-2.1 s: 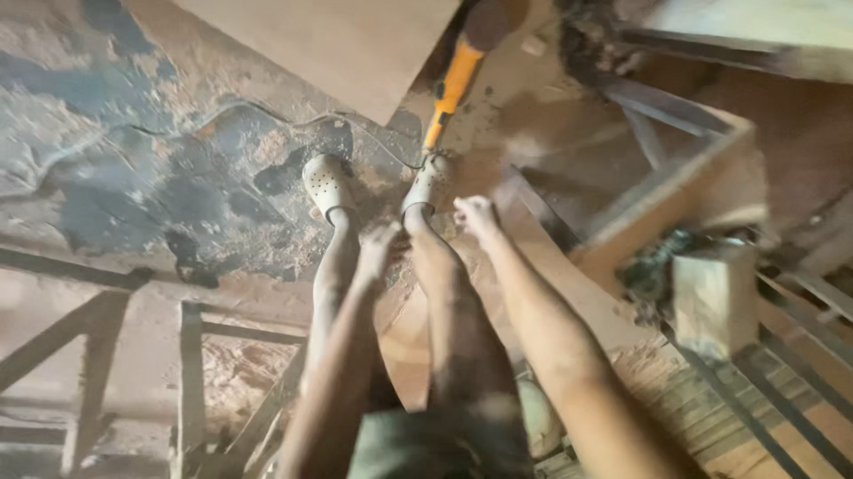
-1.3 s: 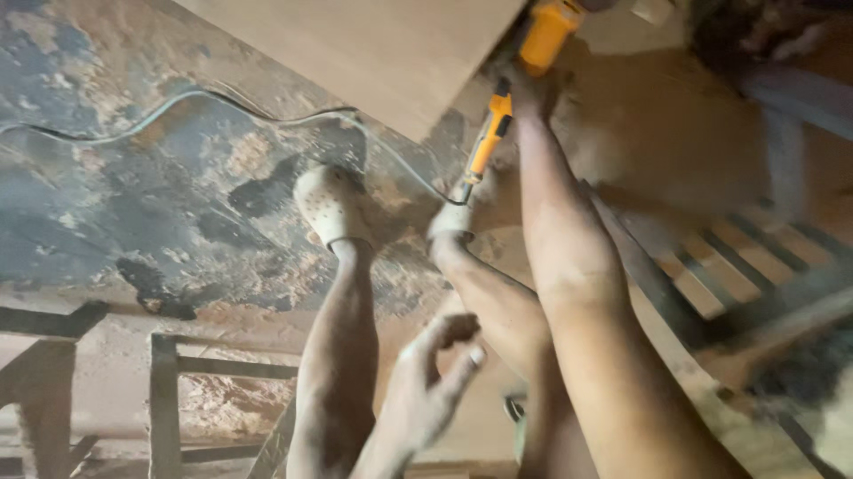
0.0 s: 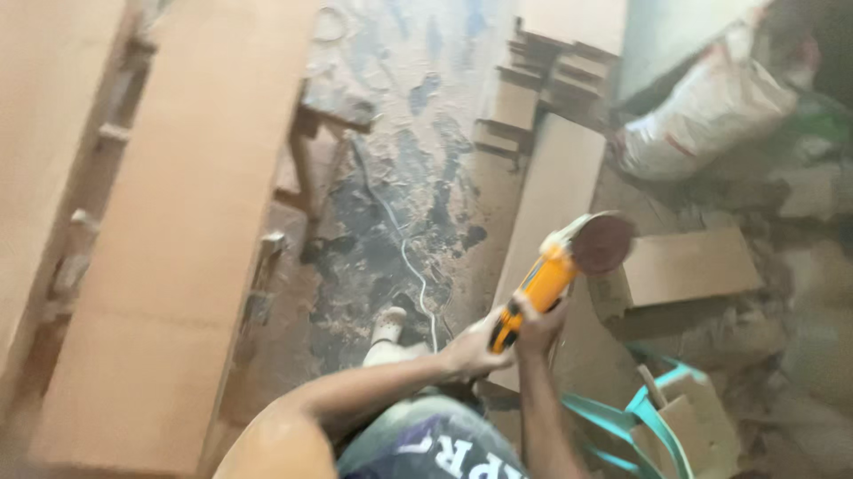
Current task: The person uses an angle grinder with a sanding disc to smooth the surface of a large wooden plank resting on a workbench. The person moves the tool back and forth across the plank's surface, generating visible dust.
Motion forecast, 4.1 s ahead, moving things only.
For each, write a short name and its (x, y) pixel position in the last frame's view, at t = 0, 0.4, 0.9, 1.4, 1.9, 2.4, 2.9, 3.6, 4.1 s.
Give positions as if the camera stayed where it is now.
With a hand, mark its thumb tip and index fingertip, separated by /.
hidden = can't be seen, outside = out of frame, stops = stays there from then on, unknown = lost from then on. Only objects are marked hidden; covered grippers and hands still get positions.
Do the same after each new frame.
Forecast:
orange angle grinder with sanding disc: (552, 277) (504, 187) (472, 72) (440, 1) outside outside outside (370, 66) (250, 194)
left hand: (511, 358)/(508, 306) (488, 272)/(490, 237) (475, 152)/(450, 141) (451, 97)/(420, 92) (421, 83)/(396, 85) (413, 87)/(386, 91) (399, 92)/(406, 100) (411, 93)/(376, 103) (294, 192)/(299, 197)
right hand: (520, 294)/(542, 289) (518, 205)/(500, 190) (478, 81)/(457, 82) outside outside outside outside (360, 59)/(354, 65) (249, 204)/(249, 203)

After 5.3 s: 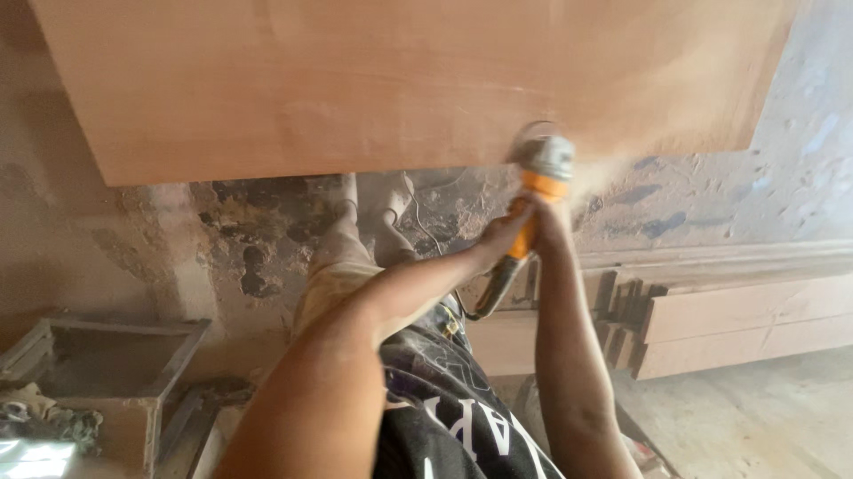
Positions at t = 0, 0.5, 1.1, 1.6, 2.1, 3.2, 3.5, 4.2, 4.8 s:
orange angle grinder with sanding disc: (537, 202) (568, 198) (456, 175) (315, 166) (201, 174) (335, 215) (454, 210) (522, 197) (393, 186)
left hand: (526, 206)/(530, 230) (560, 203)/(547, 227) (447, 186)/(463, 209) (316, 178)/(352, 197) (212, 195)/(255, 206) (327, 232)/(346, 226) (448, 223)/(460, 242) (512, 207)/(514, 233) (390, 196)/(410, 222)
right hand: (524, 194)/(528, 186) (562, 186)/(560, 181) (431, 170)/(434, 162) (277, 167)/(284, 159) (159, 188)/(171, 181) (305, 230)/(321, 216) (435, 220)/(444, 212) (508, 190)/(510, 182) (358, 183)/(364, 175)

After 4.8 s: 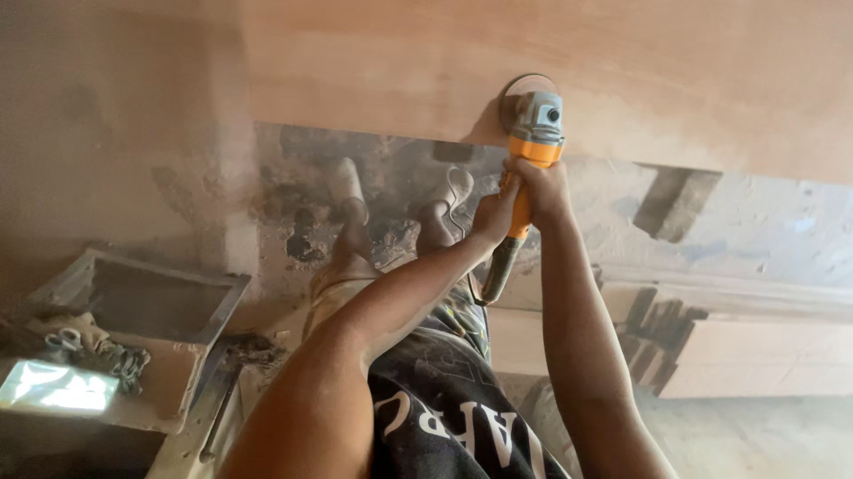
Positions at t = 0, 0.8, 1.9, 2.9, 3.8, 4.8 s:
orange angle grinder with sanding disc: (530, 169) (357, 137) (492, 195) (663, 196) (461, 130) (320, 149)
left hand: (516, 179)/(521, 208) (350, 156)/(383, 182) (476, 208)/(479, 206) (651, 202)/(622, 235) (450, 146)/(474, 179) (307, 172)/(352, 186)
right hand: (511, 160)/(514, 153) (322, 141)/(334, 138) (479, 201)/(491, 193) (660, 184)/(654, 176) (430, 125)/(432, 118) (286, 163)/(311, 155)

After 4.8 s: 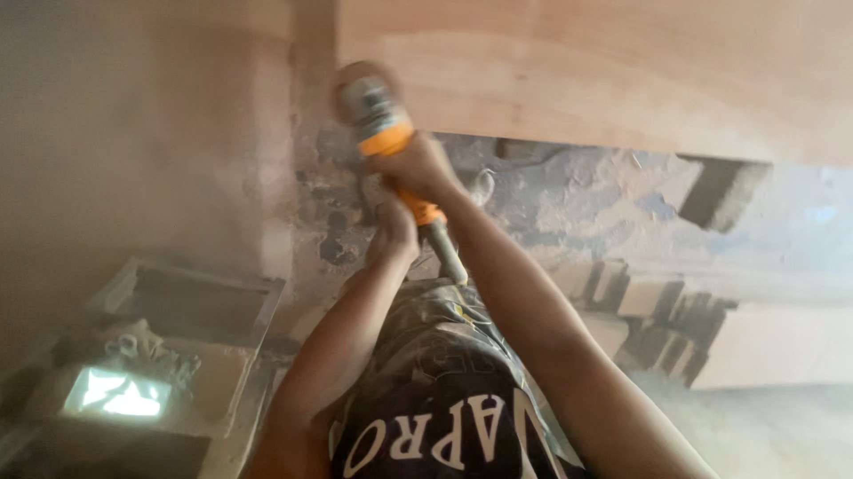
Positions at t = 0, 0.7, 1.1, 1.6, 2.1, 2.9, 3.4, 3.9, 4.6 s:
orange angle grinder with sanding disc: (393, 153) (572, 171) (530, 162) (496, 174) (586, 145) (447, 112) (737, 133) (775, 115) (585, 54)
left hand: (376, 176)/(417, 189) (546, 182)/(550, 212) (508, 173)/(521, 202) (480, 191)/(498, 201) (564, 156)/(560, 184) (430, 135)/(453, 138) (713, 142)/(688, 166) (765, 124)/(735, 148) (565, 81)/(582, 97)
right hand: (370, 168)/(388, 159) (565, 167)/(564, 160) (515, 159)/(518, 156) (485, 186)/(497, 177) (574, 142)/(580, 131) (435, 119)/(448, 118) (754, 120)/(746, 115) (781, 104)/(774, 100) (571, 53)/(572, 52)

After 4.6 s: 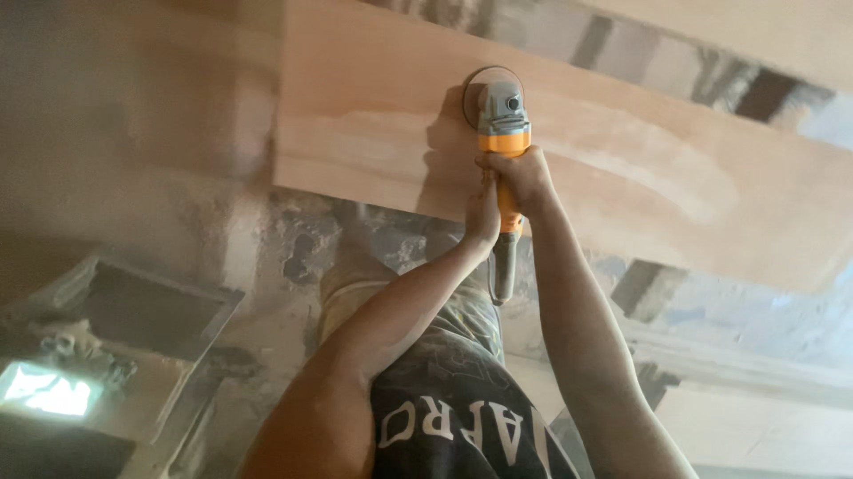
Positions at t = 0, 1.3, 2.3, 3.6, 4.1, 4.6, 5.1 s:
orange angle grinder with sanding disc: (504, 157) (392, 187) (487, 179) (342, 143) (492, 219) (547, 225) (489, 212)
left hand: (489, 174)/(509, 187) (384, 209)/(401, 205) (473, 194)/(480, 209) (330, 169)/(358, 169) (476, 235)/(485, 245) (533, 235)/(526, 258) (471, 222)/(482, 246)
right hand: (482, 160)/(486, 157) (360, 196)/(380, 188) (464, 170)/(468, 159) (305, 147)/(330, 143) (474, 217)/(481, 209) (535, 216)/(542, 207) (471, 206)/(473, 202)

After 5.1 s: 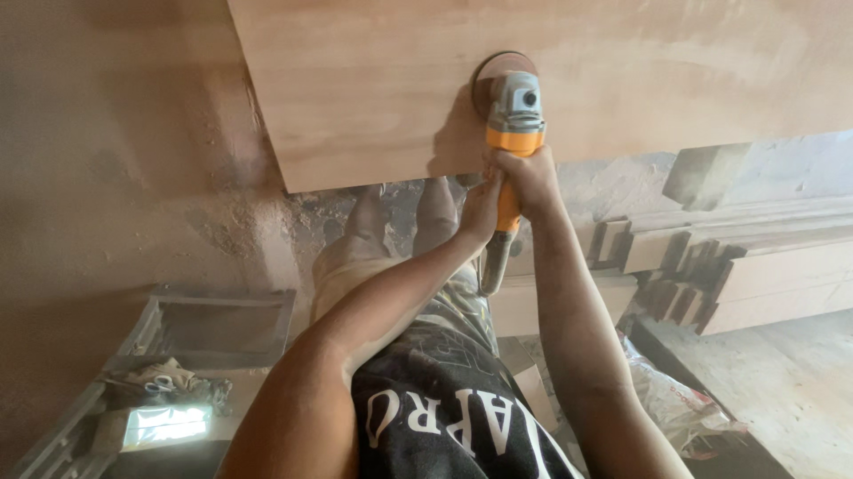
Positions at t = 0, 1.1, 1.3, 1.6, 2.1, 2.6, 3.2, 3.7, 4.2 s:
orange angle grinder with sanding disc: (513, 154) (607, 101) (680, 81) (663, 61) (471, 27) (345, 32) (340, 76) (475, 73) (638, 51)
left hand: (495, 169)/(513, 190) (584, 116)/(581, 117) (665, 96)/(654, 100) (639, 79)/(630, 84) (455, 51)/(490, 70) (334, 58)/(388, 71) (337, 109)/(353, 100) (457, 105)/(464, 99) (605, 71)/(609, 79)
right hand: (494, 156)/(494, 150) (596, 106)/(598, 94) (677, 77)/(671, 69) (662, 52)/(660, 40) (445, 33)/(452, 33) (308, 43)/(324, 39) (304, 89)/(328, 79) (461, 81)/(473, 79) (635, 44)/(633, 37)

